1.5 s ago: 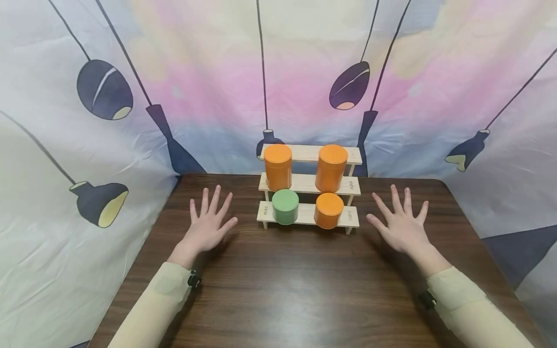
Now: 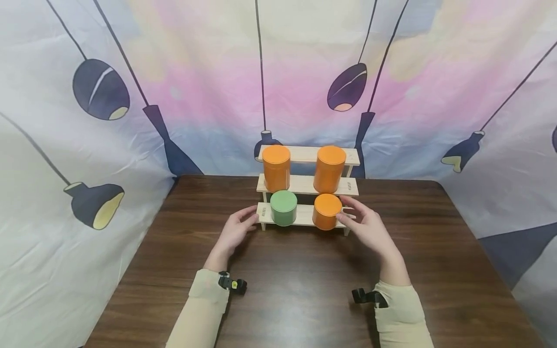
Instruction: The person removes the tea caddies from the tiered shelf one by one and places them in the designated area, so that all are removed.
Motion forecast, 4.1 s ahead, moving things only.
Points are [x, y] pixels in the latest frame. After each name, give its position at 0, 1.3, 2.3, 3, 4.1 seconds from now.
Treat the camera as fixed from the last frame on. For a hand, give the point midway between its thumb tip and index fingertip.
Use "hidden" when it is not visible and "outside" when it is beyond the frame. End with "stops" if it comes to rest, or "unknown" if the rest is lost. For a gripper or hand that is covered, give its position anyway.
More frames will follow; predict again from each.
short orange tea caddy: [327, 212] [327, 212] [326, 213] [327, 213] [365, 212]
right hand: [331, 206] [323, 210] [322, 210] [321, 210] [361, 209]

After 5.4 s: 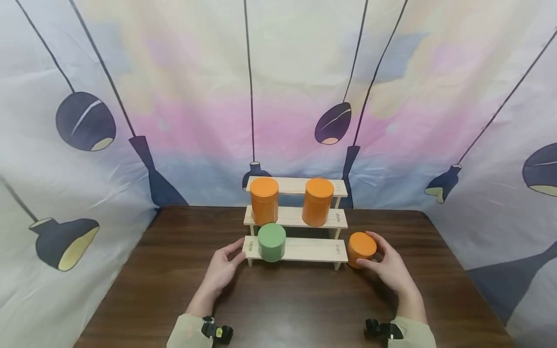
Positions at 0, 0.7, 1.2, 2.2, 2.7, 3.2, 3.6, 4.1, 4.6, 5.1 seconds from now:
right hand: [356, 244] [355, 245] [357, 244] [360, 238] [325, 226] [270, 236] [265, 239] stops

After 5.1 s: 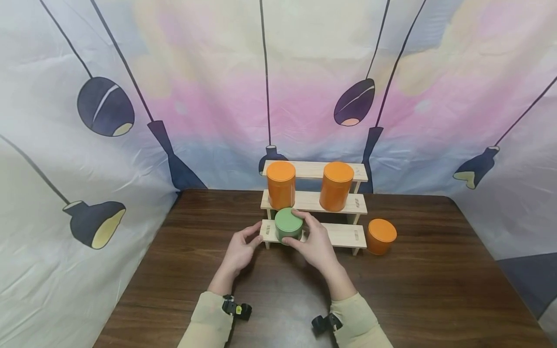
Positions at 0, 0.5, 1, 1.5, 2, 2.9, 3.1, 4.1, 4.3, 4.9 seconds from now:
short green tea caddy: [289, 226] [289, 226] [289, 226] [291, 227] [321, 225] [384, 229] [392, 228] [419, 228] [416, 232] [411, 238]
right hand: [280, 226] [280, 226] [280, 224] [284, 224] [314, 221] [380, 225] [389, 222] [417, 225] [412, 228] [407, 235]

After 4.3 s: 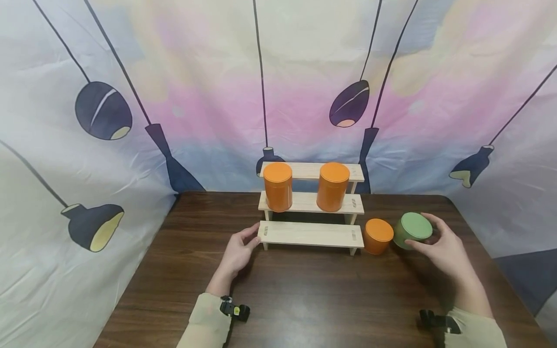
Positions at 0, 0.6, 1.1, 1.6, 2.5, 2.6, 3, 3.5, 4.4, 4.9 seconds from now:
right hand: [408, 227] [403, 234] [402, 235] [403, 235] [404, 235] [404, 235] [405, 234] [407, 229] [398, 209] [353, 191]

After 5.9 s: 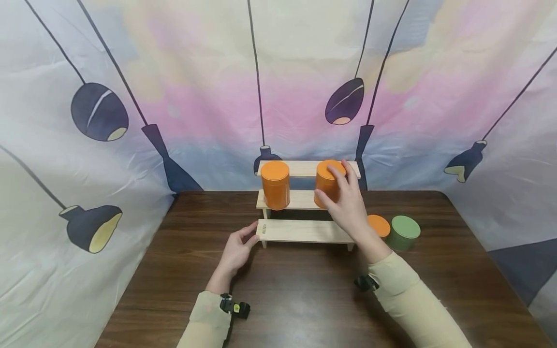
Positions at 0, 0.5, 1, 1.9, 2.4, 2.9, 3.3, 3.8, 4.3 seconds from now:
tall orange tea caddy: [329, 185] [329, 185] [328, 185] [329, 185] [334, 193] [353, 205] [371, 215] [399, 214] [429, 210]
right hand: [317, 178] [318, 179] [319, 179] [320, 180] [326, 188] [350, 199] [369, 208] [402, 208] [436, 206]

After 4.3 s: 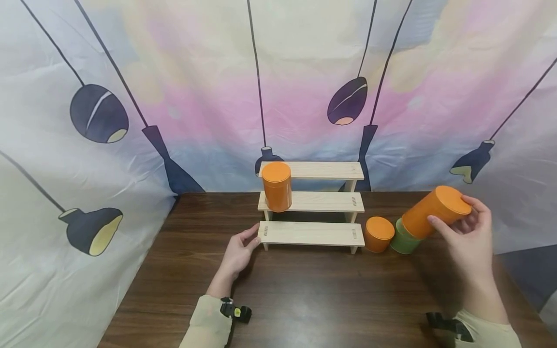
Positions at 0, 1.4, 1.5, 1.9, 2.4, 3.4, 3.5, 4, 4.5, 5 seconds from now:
tall orange tea caddy: [434, 212] [451, 220] [451, 222] [443, 226] [442, 230] stops
right hand: [442, 209] [457, 213] [453, 214] [443, 217] [442, 221] [440, 224] [440, 225] [442, 224] [450, 216] [441, 203]

